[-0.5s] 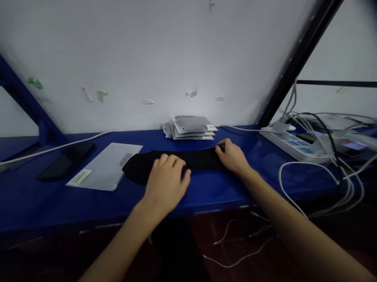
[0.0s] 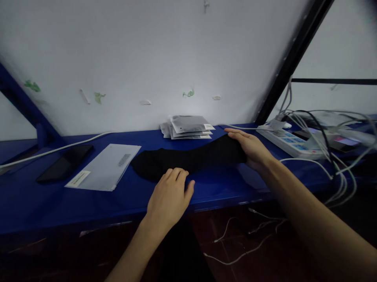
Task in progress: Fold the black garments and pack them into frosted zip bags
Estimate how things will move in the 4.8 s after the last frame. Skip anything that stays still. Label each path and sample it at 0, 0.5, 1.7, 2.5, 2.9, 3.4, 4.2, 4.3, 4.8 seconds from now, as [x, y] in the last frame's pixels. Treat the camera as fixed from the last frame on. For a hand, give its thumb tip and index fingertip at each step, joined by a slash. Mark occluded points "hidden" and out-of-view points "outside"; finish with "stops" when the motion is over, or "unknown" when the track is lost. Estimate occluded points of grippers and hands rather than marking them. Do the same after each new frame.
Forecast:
black garment: [190, 158] [193, 161] [192, 171] [193, 171] [203, 179] [189, 175] [167, 170] [164, 170] [161, 166]
frosted zip bag: [105, 167] [105, 167] [105, 167] [105, 167] [124, 160] [140, 163] [136, 156] [136, 156] [138, 158]
left hand: [192, 181]/[191, 175] [204, 194]/[195, 191] [182, 176]/[180, 185] [144, 164]/[143, 164] [133, 170]/[135, 172] [154, 174]/[154, 174] [144, 161]/[146, 163] [146, 166]/[148, 168] [140, 178]/[140, 181]
right hand: [228, 135]/[224, 131] [214, 118]/[217, 125] [193, 152]/[193, 148] [194, 152]/[196, 150] [197, 158]/[193, 155] [184, 157]/[173, 155] [154, 178]/[149, 179] [154, 177]/[152, 179] [147, 160]/[148, 159]

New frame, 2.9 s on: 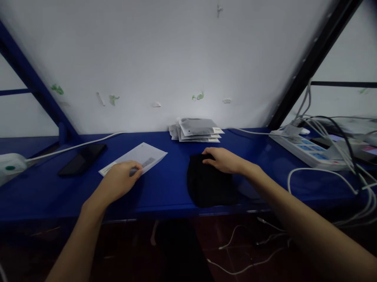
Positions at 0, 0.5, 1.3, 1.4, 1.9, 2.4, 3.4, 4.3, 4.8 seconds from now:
black garment: [210, 183] [196, 178] [174, 171] [171, 172] [168, 167] [165, 168] [156, 170] [161, 169] [165, 168]
frosted zip bag: [134, 160] [149, 163] [147, 156] [147, 157] [149, 159] [148, 158] [152, 157] [157, 160] [156, 161]
left hand: [142, 169]/[143, 171] [161, 174]/[161, 175] [153, 161]/[154, 164] [155, 166]/[156, 168] [148, 177]/[148, 180] [148, 178]/[148, 181] [153, 176]/[142, 169] [143, 182]/[152, 169] [142, 182]/[151, 173]
right hand: [204, 161]/[200, 158] [191, 159]/[180, 157] [162, 178]/[157, 179] [161, 177]/[159, 180] [155, 161]/[156, 159] [168, 186]/[155, 177] [175, 165]/[169, 157] [185, 158]/[177, 154] [186, 159]/[178, 154]

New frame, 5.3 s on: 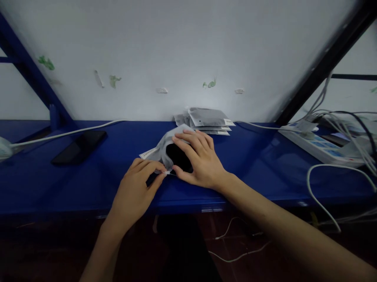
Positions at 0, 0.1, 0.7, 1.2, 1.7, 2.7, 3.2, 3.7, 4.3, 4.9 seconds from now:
frosted zip bag: [167, 149] [167, 155] [174, 153] [168, 153] [143, 148] [138, 122] stops
frosted zip bag: [210, 117] [210, 117] [210, 117] [210, 117] [210, 117] [210, 117] [210, 117] [209, 118] [190, 131] [197, 169]
left hand: [163, 173]/[166, 173] [163, 173]/[166, 174] [154, 170]/[159, 172] [158, 171]/[158, 172] [168, 155]/[152, 155] [160, 125]/[158, 123] [180, 142]/[178, 140] [180, 142]/[178, 140] [180, 126]/[179, 124] [203, 153]/[200, 148]
right hand: [174, 167]/[170, 143] [170, 173]/[166, 150] [171, 170]/[168, 172] [213, 146]/[210, 143] [215, 146]/[212, 148] [210, 144]/[210, 146] [208, 141]/[208, 142] [228, 131]/[231, 122] [189, 151]/[190, 153] [206, 136]/[208, 142]

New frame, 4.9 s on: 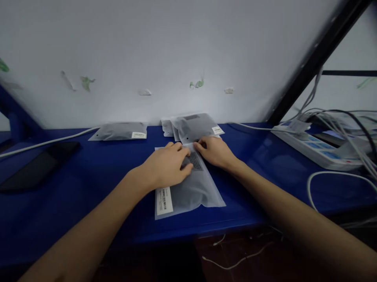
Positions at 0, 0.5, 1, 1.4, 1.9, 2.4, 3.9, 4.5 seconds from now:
frosted zip bag: [186, 182] [188, 180] [167, 175] [152, 172] [158, 179] [170, 183] [91, 196] [33, 235]
frosted zip bag: [197, 126] [197, 126] [197, 126] [205, 132] [215, 135] stops
left hand: [191, 165]/[189, 158] [203, 169]/[194, 157] [183, 159]/[177, 153] [167, 153]/[162, 155] [177, 161]/[173, 155] [187, 163]/[181, 151] [147, 178]/[143, 174] [166, 192]/[169, 167]
right hand: [195, 143]/[199, 149] [193, 145]/[197, 153] [205, 181]/[221, 198] [199, 146]/[202, 151] [201, 147]/[205, 152] [187, 154]/[188, 156] [196, 181]/[193, 176] [199, 171]/[195, 168]

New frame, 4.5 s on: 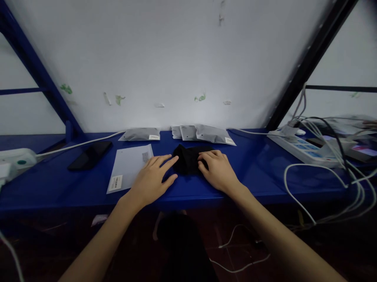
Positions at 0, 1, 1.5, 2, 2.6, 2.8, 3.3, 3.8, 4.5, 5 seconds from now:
black garment: [191, 159] [192, 159] [193, 160] [194, 156] [193, 160] [194, 160] [194, 160] [196, 159] [198, 156] [202, 155]
left hand: [176, 174]/[178, 157] [177, 177]/[181, 171] [174, 174]/[175, 172] [172, 168]/[170, 166] [164, 167]/[160, 162] [164, 168]/[160, 162] [161, 169]/[160, 163] [158, 157]/[161, 153] [163, 154]/[163, 153] [156, 153]/[157, 153]
right hand: [200, 162]/[198, 161] [200, 158]/[200, 158] [178, 160]/[183, 159] [227, 140]/[223, 142] [227, 157]/[227, 158] [227, 157]/[227, 158] [229, 156]/[229, 158] [231, 147]/[228, 143] [234, 141]/[232, 141] [248, 142]/[245, 141]

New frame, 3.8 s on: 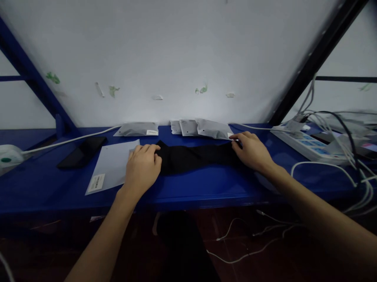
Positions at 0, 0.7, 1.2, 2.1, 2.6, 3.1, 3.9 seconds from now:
black garment: [196, 157] [198, 153] [203, 152] [196, 164] [195, 165] [195, 164] [201, 174]
left hand: [155, 155]/[159, 150] [161, 151]/[161, 150] [153, 151]/[155, 151] [169, 177]/[172, 175] [168, 178]/[172, 175] [166, 179]/[171, 176] [183, 161]/[185, 158]
right hand: [233, 143]/[230, 139] [236, 137]/[234, 137] [253, 139]/[249, 137] [237, 169]/[237, 171] [239, 169]/[239, 171] [239, 168]/[239, 170] [238, 159]/[230, 156]

